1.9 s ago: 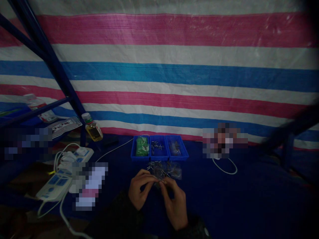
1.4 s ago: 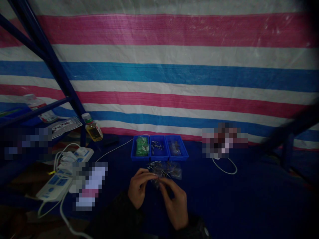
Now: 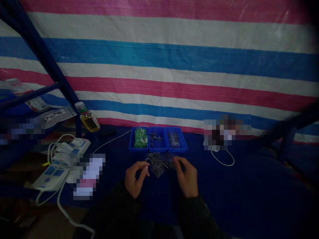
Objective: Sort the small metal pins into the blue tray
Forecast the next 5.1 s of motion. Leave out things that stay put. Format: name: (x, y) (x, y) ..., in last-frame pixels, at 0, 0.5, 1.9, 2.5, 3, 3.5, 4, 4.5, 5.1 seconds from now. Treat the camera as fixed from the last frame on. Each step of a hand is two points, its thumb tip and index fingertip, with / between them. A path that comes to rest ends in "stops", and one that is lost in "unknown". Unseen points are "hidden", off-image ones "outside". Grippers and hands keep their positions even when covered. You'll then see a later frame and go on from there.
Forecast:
left hand: (147, 167)/(150, 166) (149, 169)/(152, 169) (153, 172)/(153, 175) (155, 174)/(155, 176) (155, 175)/(150, 169) (153, 172)/(155, 173) (156, 177)/(158, 173) (153, 173)/(153, 173) (151, 171)/(157, 173)
right hand: (176, 159)/(172, 159) (173, 167)/(174, 160) (158, 175)/(155, 170) (160, 176)/(155, 175) (159, 178)/(156, 179) (160, 176)/(154, 172) (162, 173)/(158, 173) (158, 175)/(156, 176) (163, 174)/(157, 172)

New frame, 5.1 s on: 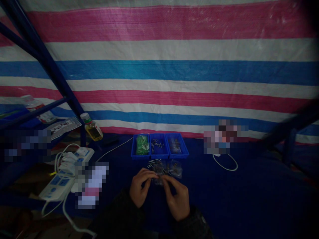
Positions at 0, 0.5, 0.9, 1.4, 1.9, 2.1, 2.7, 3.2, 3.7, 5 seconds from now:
small clear plastic bag: (159, 180) (158, 177) (158, 176) (159, 177) (160, 179) (160, 179) (158, 178) (176, 150) hidden hidden
left hand: (154, 177)/(160, 179) (155, 179)/(156, 180) (154, 178)/(155, 173) (153, 177)/(157, 178) (154, 179)/(158, 179) (155, 179)/(157, 179) (152, 176)/(151, 172) (152, 175)/(153, 175) stops
right hand: (165, 181)/(160, 178) (161, 182)/(157, 184) (162, 181)/(161, 180) (165, 181)/(163, 177) (167, 180)/(163, 180) (168, 181)/(162, 178) (166, 180)/(162, 179) (185, 162)/(182, 156) (172, 173)/(168, 171) (167, 171)/(162, 169)

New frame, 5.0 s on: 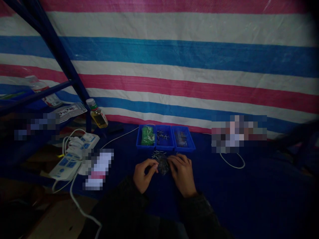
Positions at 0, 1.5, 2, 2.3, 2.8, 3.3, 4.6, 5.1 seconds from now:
small clear plastic bag: (163, 167) (161, 166) (162, 167) (160, 168) (161, 168) (161, 168) (177, 160) hidden
right hand: (171, 162)/(166, 160) (168, 170)/(164, 166) (167, 169)/(163, 169) (166, 170)/(164, 167) (166, 170)/(163, 170) (166, 170)/(165, 168) (178, 164)/(177, 165) (174, 169)/(174, 171)

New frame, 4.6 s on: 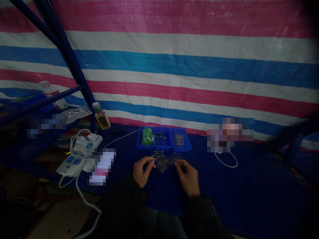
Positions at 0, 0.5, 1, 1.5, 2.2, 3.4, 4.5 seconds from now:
left hand: (154, 161)/(157, 160) (154, 161)/(157, 162) (155, 161)/(157, 162) (158, 165)/(160, 162) (165, 174)/(164, 175) (160, 168)/(159, 174) (159, 167)/(160, 173)
right hand: (176, 162)/(175, 163) (172, 167)/(172, 169) (175, 166)/(173, 169) (172, 169)/(169, 169) (167, 171)/(163, 172) (165, 172)/(160, 171) (168, 171)/(165, 171)

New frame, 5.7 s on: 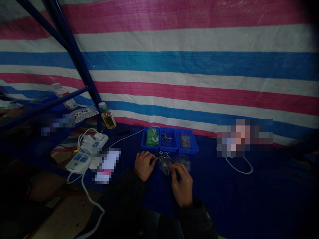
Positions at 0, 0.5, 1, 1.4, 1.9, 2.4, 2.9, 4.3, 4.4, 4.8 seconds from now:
small clear plastic bag: (166, 168) (165, 167) (160, 168) (163, 167) (164, 169) (164, 170) (164, 168) (163, 169) (165, 166) (183, 141)
small metal pin: (156, 159) (154, 158) (159, 165) hidden hidden hidden hidden hidden hidden hidden
left hand: (156, 159)/(156, 160) (153, 158)/(153, 160) (158, 164)/(159, 167) (161, 170)/(162, 171) (163, 173)/(165, 174) (163, 174)/(164, 177) (161, 169)/(161, 173) (157, 165)/(157, 173) (152, 160)/(153, 165) (155, 157)/(154, 158)
right hand: (174, 169)/(169, 168) (172, 170)/(167, 169) (162, 172)/(159, 168) (164, 172)/(161, 170) (167, 174)/(164, 173) (167, 173)/(165, 182) (169, 172)/(164, 172) (171, 173)/(166, 174) (173, 172)/(169, 171) (178, 146)/(178, 141)

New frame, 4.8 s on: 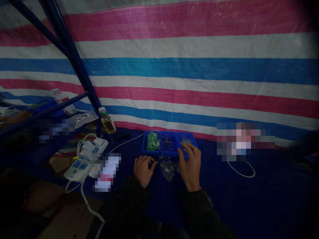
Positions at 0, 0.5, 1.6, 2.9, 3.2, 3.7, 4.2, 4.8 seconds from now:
left hand: (156, 162)/(155, 163) (155, 162)/(154, 164) (164, 177)/(164, 180) (163, 175)/(164, 180) (164, 176)/(164, 180) (164, 176)/(165, 182) (161, 173)/(162, 180) (161, 173)/(162, 179)
right hand: (180, 150)/(179, 145) (168, 175)/(164, 174) (164, 180)/(160, 173) (168, 177)/(164, 175) (168, 177)/(163, 178) (169, 176)/(165, 182) (168, 178)/(164, 178) (169, 176)/(166, 183)

